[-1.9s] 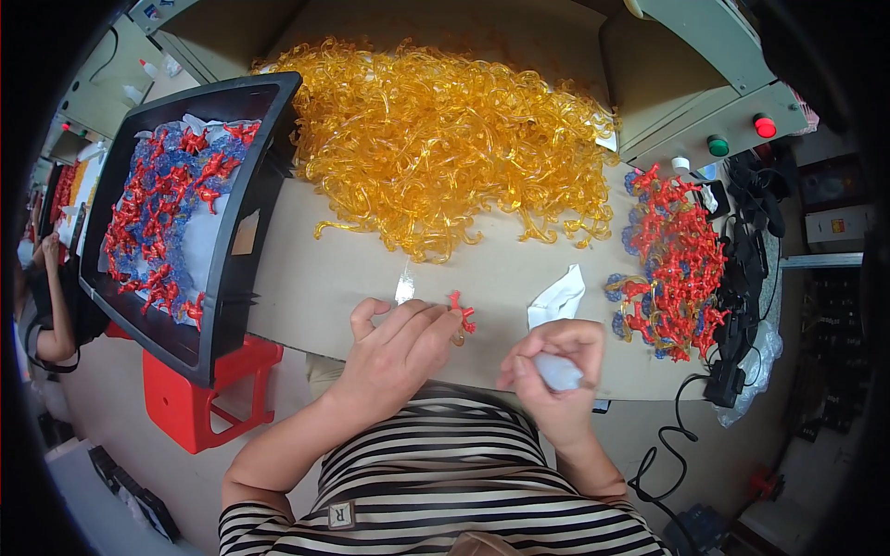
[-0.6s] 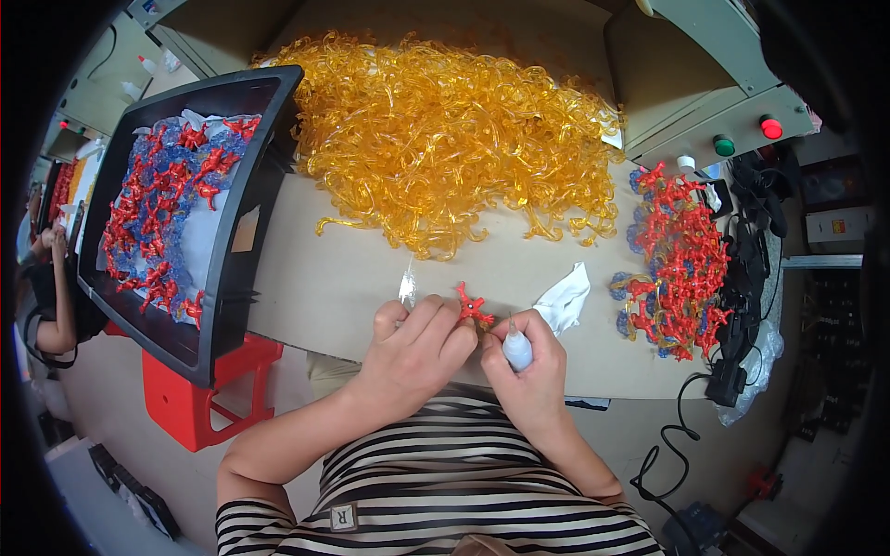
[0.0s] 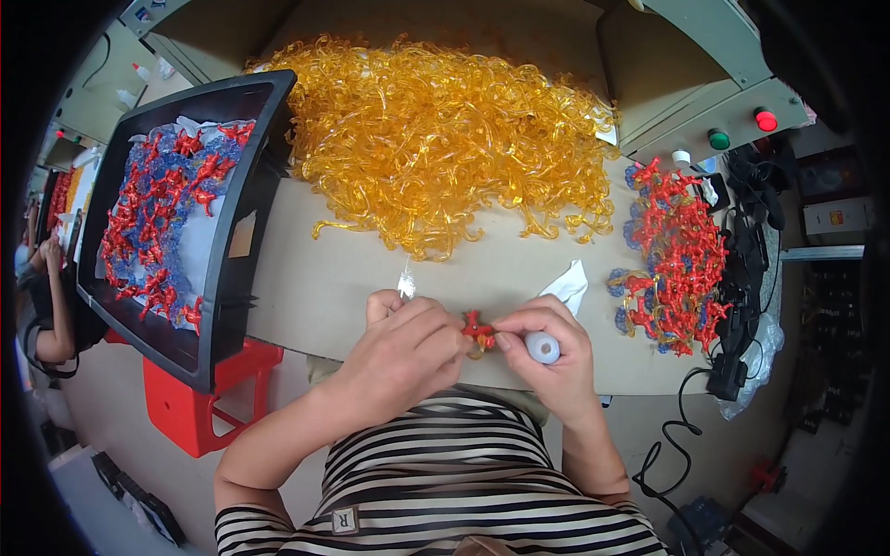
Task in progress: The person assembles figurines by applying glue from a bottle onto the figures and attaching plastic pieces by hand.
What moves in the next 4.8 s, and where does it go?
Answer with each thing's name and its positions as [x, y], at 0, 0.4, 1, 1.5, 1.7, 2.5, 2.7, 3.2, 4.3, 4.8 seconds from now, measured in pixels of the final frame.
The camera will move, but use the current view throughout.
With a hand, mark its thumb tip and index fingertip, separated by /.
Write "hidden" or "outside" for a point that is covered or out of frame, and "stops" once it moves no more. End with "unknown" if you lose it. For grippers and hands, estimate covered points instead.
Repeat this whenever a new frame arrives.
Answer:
small glue bottle with needle tip: [542, 347] [539, 359] [522, 331] [511, 333] [513, 336] [514, 336] [510, 336] [513, 348] [514, 349] [532, 354]
red figurine with blue base and amber ribbon: [477, 334] [458, 373] [464, 298] [463, 298] [464, 296] [463, 301] [456, 300] [457, 312] [457, 315] [440, 299]
left hand: [451, 356]/[460, 346] [445, 386]/[454, 378] [446, 334]/[449, 327] [444, 336]/[443, 333] [444, 332]/[447, 331] [447, 341]/[445, 340] [443, 343]/[438, 336] [435, 342]/[433, 348] [435, 344]/[436, 348] [425, 314]/[419, 301]
right hand: [507, 335]/[508, 321] [499, 376]/[489, 363] [485, 330]/[486, 325] [478, 334]/[482, 335] [478, 335]/[486, 337] [486, 330]/[488, 331] [479, 336]/[479, 332] [477, 349]/[469, 324] [476, 351]/[469, 331] [495, 365]/[524, 314]

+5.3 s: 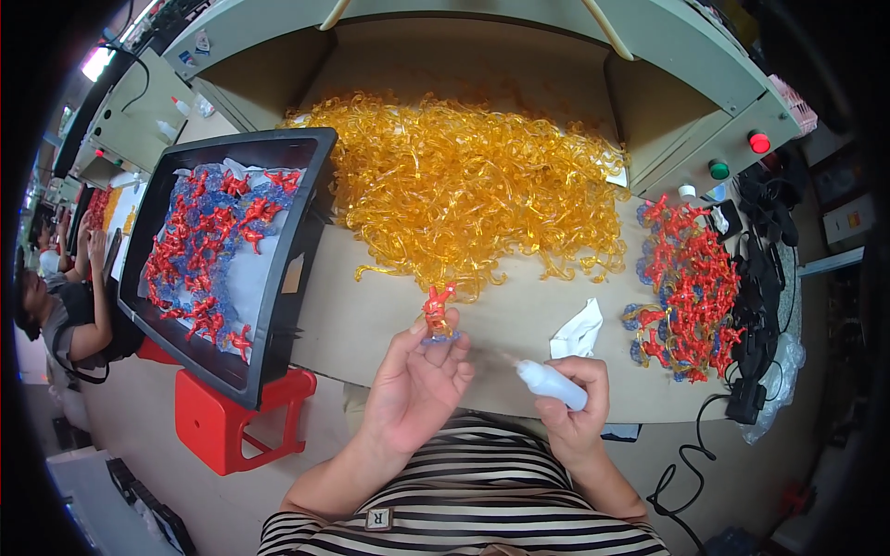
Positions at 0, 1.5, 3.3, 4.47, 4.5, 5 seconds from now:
small glue bottle with needle tip: [552, 384] [563, 364] hidden [529, 368] stops
red figurine with blue base and amber ribbon: [439, 314] [446, 348] hidden [467, 370] stops
left hand: [420, 328]/[435, 316] [434, 368]/[438, 324] unknown
right hand: [540, 407]/[557, 371] [576, 383]/[567, 350] unknown

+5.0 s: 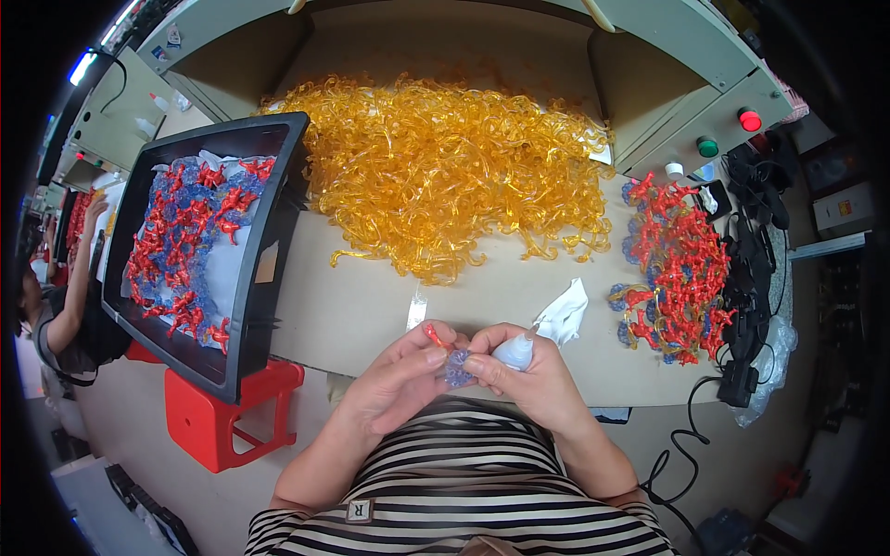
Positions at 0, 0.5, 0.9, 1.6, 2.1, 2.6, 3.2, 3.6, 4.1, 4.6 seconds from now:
small glue bottle with needle tip: [513, 353] [529, 350] [628, 386] [618, 410] [533, 365] [540, 355] [542, 353] [537, 348] [536, 346] [498, 362]
red figurine with blue base and amber ribbon: [451, 357] [461, 349] [559, 376] [617, 352] stops
red figurine with blue base: hidden hidden hidden hidden hidden hidden hidden [189, 297] [185, 295] [430, 366]
left hand: [439, 351]/[453, 344] [430, 347]/[460, 321] [539, 386]/[566, 364] outside outside unknown
right hand: [473, 363]/[473, 356] [489, 361]/[488, 351] [593, 365]/[599, 354] [591, 401]/[593, 383] [492, 362]/[498, 347] [499, 353]/[502, 341] [506, 351]/[507, 339] [501, 343]/[506, 321] [500, 341]/[502, 329] [458, 375]/[448, 347]

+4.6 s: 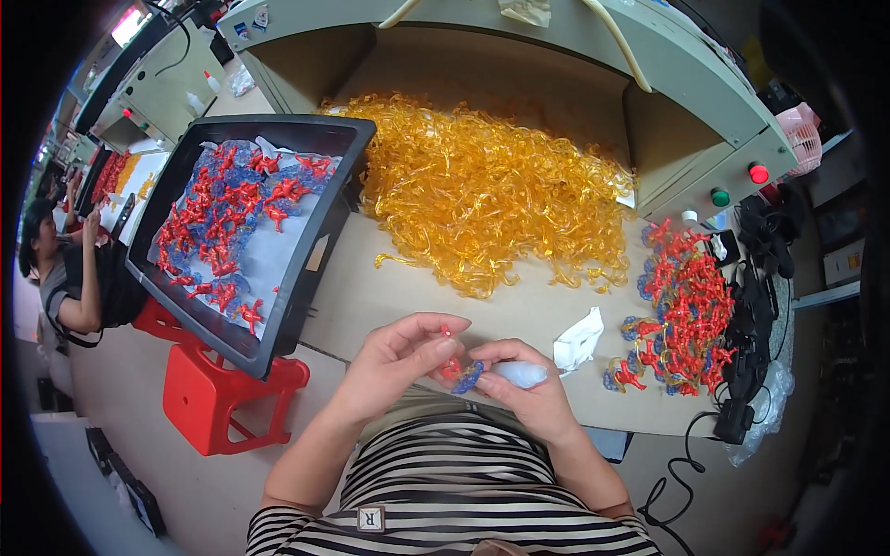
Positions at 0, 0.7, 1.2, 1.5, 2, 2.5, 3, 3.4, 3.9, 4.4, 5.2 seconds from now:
small glue bottle with needle tip: [520, 374] [539, 319] [576, 329] [581, 333] [583, 335] [540, 334] [531, 371] [537, 356] [522, 369] [539, 364] [557, 369]
red figurine with blue base: [458, 371] [405, 330] [420, 325] [441, 319] [436, 317] [433, 317] [465, 345] [451, 343] [453, 341] [455, 325] [485, 335]
translucent amber plastic ribbon piece: hidden [512, 281] [524, 303] [522, 310] [523, 320] [501, 331] [495, 345] [482, 356] [492, 366] [516, 353] [497, 343]
left hand: [449, 347]/[464, 326] [403, 343]/[419, 321] [417, 337]/[432, 316] [437, 333]/[452, 311] [431, 333]/[447, 309] [425, 327]/[439, 303] [458, 360]/[476, 334] [437, 360]/[467, 329] [436, 353]/[466, 331] [444, 341]/[464, 313] [481, 354]/[488, 316]
right hand: [482, 383]/[475, 356] [527, 306]/[529, 283] [542, 320]/[544, 302] [544, 330]/[546, 316] [550, 327]/[555, 312] [528, 330]/[531, 311] [511, 359]/[521, 349] [504, 368]/[492, 362] [511, 384]/[485, 382] [516, 375]/[513, 367] [522, 358]/[525, 347]

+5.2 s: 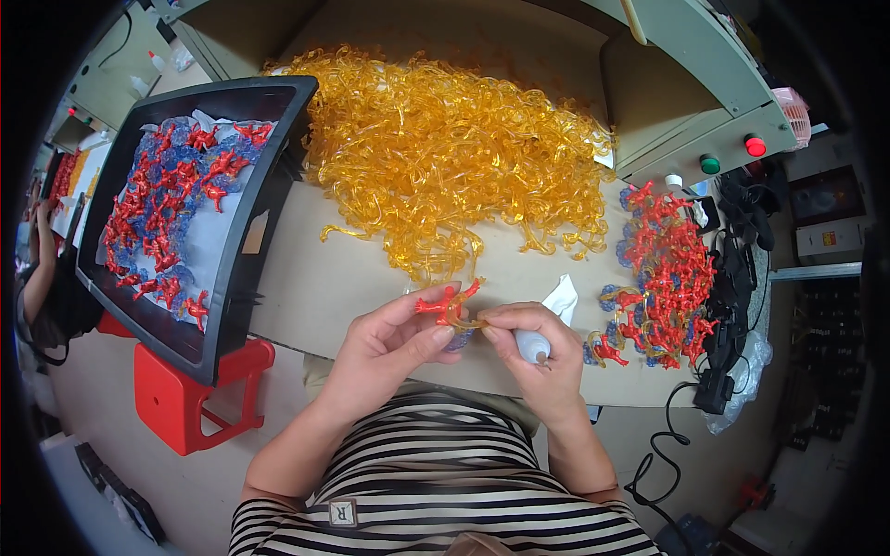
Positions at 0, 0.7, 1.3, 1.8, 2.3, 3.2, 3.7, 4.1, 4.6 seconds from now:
small glue bottle with needle tip: [533, 346] [526, 346] [526, 337] [518, 336] [515, 333] [516, 310] [536, 310] [540, 319] [528, 335]
translucent amber plastic ribbon piece: [464, 318] [454, 325] [455, 323] [448, 321] [446, 317] [441, 321] [436, 312] stops
left hand: [447, 334]/[453, 289] [445, 324]/[458, 285] [448, 325]/[464, 295] [441, 326]/[466, 317] [440, 322]/[466, 315] [426, 306]/[461, 315] [437, 317]/[461, 314] stops
right hand: [494, 334]/[496, 322] [489, 337]/[489, 324] [492, 332]/[491, 315] [486, 334]/[485, 317] [484, 332]/[483, 317] [479, 310]/[474, 298] [506, 313]/[519, 284] [531, 331]/[539, 304] [499, 353]/[532, 321]

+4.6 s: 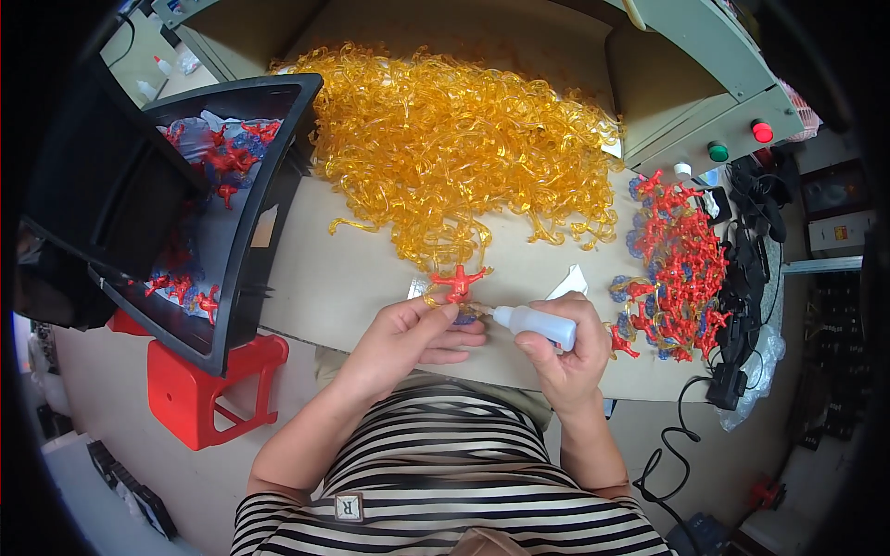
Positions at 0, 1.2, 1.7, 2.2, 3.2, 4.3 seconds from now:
small glue bottle with needle tip: [537, 325] [527, 332] [549, 326] [516, 339] [513, 347] [522, 339]
red figurine with blue base: [460, 291] [461, 289] [458, 287] [466, 300] [471, 307] [469, 310]
left hand: [451, 305]/[471, 306] [454, 305]/[474, 310] [450, 307]/[472, 305] [456, 329]/[476, 313] [457, 331]/[477, 309] [461, 340]/[472, 309]
right hand: [507, 344]/[540, 311] [493, 346]/[529, 318] [520, 343]/[552, 313] [485, 330]/[490, 314] [481, 334]/[489, 321] [479, 337]/[495, 296]

